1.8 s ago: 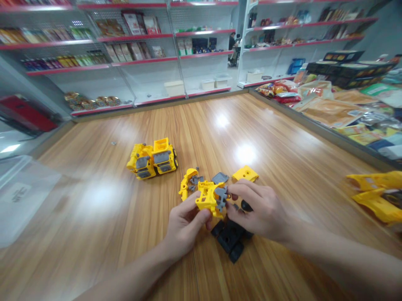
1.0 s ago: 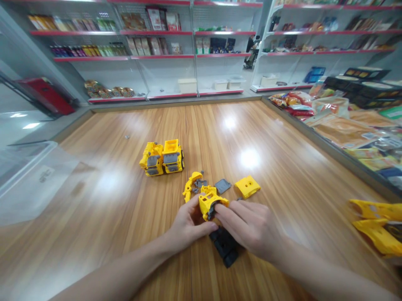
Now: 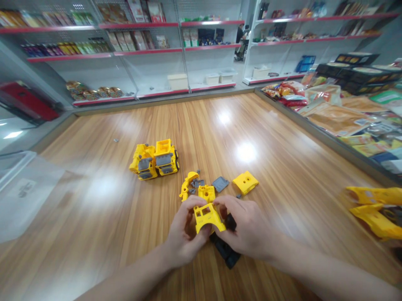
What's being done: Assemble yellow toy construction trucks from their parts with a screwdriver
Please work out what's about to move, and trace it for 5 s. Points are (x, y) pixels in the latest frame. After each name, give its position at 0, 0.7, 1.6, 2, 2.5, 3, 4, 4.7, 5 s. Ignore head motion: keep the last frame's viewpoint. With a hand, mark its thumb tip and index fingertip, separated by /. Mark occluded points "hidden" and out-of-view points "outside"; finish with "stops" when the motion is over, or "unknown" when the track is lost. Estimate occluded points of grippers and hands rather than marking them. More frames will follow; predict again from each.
yellow toy truck cab: (208, 217) (202, 206) (202, 214) (199, 220) (202, 216) (211, 227) (206, 218) (207, 218) (208, 215)
small gray grille plate: (200, 183) (200, 183) (200, 183) (200, 183) (203, 180) (212, 210) (213, 218) stops
black screwdriver: (230, 222) (249, 190) hidden hidden hidden hidden (238, 223) (248, 215) (252, 211)
left hand: (208, 226)/(206, 207) (206, 213)/(194, 200) (207, 219)/(198, 207) (200, 228)/(194, 214) (206, 221)/(199, 209) (215, 232)/(207, 215) (212, 224)/(206, 210) (214, 222)/(206, 207) (216, 220)/(207, 205)
right hand: (221, 223)/(215, 207) (240, 188)/(238, 189) (222, 193)/(223, 190) (214, 182)/(209, 180) (206, 179)/(211, 180) (228, 217)/(220, 211) (225, 223)/(217, 215) (224, 229)/(215, 227) (233, 207)/(227, 205)

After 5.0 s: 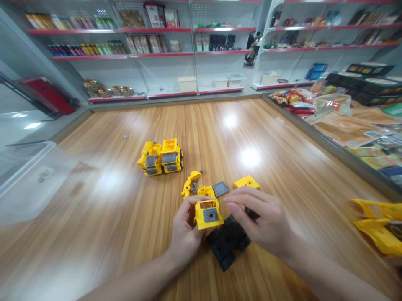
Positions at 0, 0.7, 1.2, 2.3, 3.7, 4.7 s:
black screwdriver: (251, 213) (243, 200) (241, 202) (237, 216) (238, 208) (226, 215)
small gray screw: (239, 199) (238, 199) (238, 200) (216, 216) stops
right hand: (232, 207)/(226, 205) (239, 197)/(241, 201) (238, 201)/(237, 204) (223, 220)/(221, 218) (234, 215)/(232, 206) (228, 216)/(223, 217)

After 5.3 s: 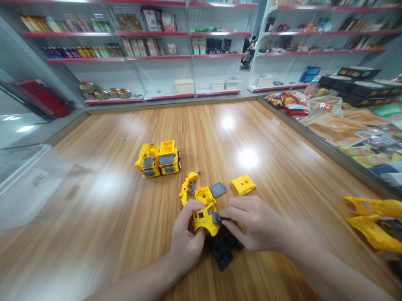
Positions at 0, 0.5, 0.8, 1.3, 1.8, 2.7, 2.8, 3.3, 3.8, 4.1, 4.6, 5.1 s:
left hand: (204, 225)/(205, 213) (205, 224)/(206, 213) (205, 224)/(206, 214) (205, 226)/(206, 215) (206, 226)/(207, 215) (209, 225)/(204, 210) (210, 228)/(212, 219) (208, 225)/(212, 219) (206, 227)/(214, 218) (207, 227)/(215, 218) (209, 225)/(215, 216) (206, 222)/(216, 214)
right hand: (228, 221)/(224, 222) (228, 221)/(215, 216) (230, 221)/(222, 219) (229, 222)/(226, 223) (228, 221)/(218, 214) (228, 224)/(224, 225) (228, 225)/(223, 227) (225, 224)/(229, 228) (228, 226)/(229, 230) (228, 226)/(227, 228) stops

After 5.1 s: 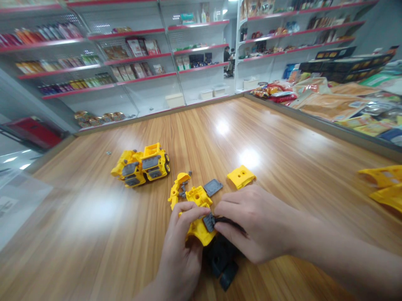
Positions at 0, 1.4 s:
small gray grille plate: (209, 222) (209, 214)
black screwdriver: (226, 222) (215, 213)
right hand: (222, 224)/(224, 225) (222, 217)/(218, 218)

